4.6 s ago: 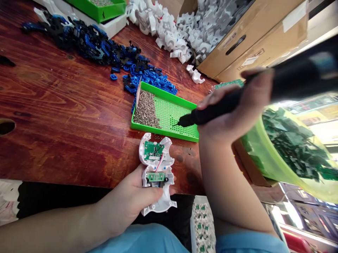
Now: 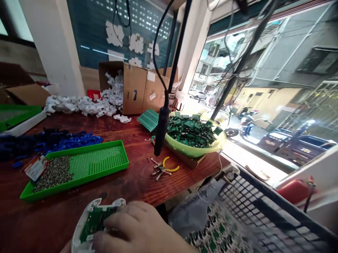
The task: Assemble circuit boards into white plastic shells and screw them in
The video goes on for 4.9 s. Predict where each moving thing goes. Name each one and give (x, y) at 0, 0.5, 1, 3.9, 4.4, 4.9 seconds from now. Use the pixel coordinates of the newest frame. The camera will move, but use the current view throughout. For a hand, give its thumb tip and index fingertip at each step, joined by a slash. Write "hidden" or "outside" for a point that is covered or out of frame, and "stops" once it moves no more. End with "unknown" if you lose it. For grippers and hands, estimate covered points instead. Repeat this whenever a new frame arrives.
white plastic shell with two wired circuit boards: (95, 226) (97, 246) outside hidden hidden (199, 207)
right hand: (101, 248)/(96, 237) outside outside unknown

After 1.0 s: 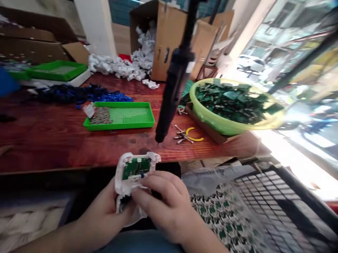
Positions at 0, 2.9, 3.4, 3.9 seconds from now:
white plastic shell with two wired circuit boards: (133, 184) hidden hidden (217, 173)

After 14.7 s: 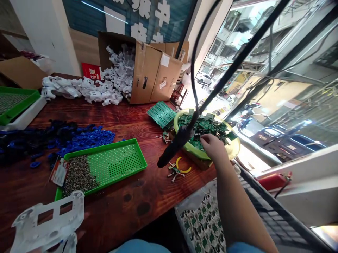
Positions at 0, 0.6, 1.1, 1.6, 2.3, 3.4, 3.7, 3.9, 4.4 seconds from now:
white plastic shell: hidden hidden (92, 224) (74, 239) (73, 245) (70, 252) outside outside (59, 252)
green circuit board: hidden hidden (114, 209) (78, 219) (78, 210) (76, 220) (75, 220) (72, 221) (69, 218)
right hand: (201, 136)/(202, 136) (205, 125)/(204, 124) (132, 210)/(130, 206) (96, 209)/(96, 209) (96, 200)/(89, 195) (86, 208)/(83, 207) (90, 206)/(84, 205) (87, 209)/(82, 207) (72, 235)/(76, 204)

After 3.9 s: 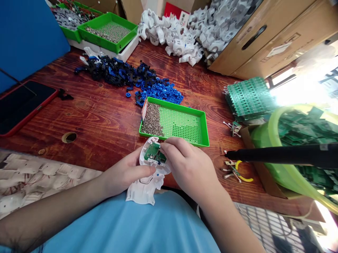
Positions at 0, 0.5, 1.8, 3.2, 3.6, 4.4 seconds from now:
white plastic shell: (148, 172) (148, 168) (144, 166) (141, 164) (136, 162) (105, 156)
green circuit board: (155, 153) (155, 149) (151, 148) (145, 147) (139, 148) (108, 137)
left hand: (158, 167)/(163, 153) (153, 152)/(162, 146) (153, 151)/(155, 140) (154, 156)/(147, 141) (147, 155)/(140, 140) (103, 149)/(116, 136)
right hand: (167, 151)/(161, 147) (156, 162)/(159, 142) (153, 157)/(154, 143) (154, 154)/(153, 145) (146, 154)/(147, 148) (165, 91)/(170, 92)

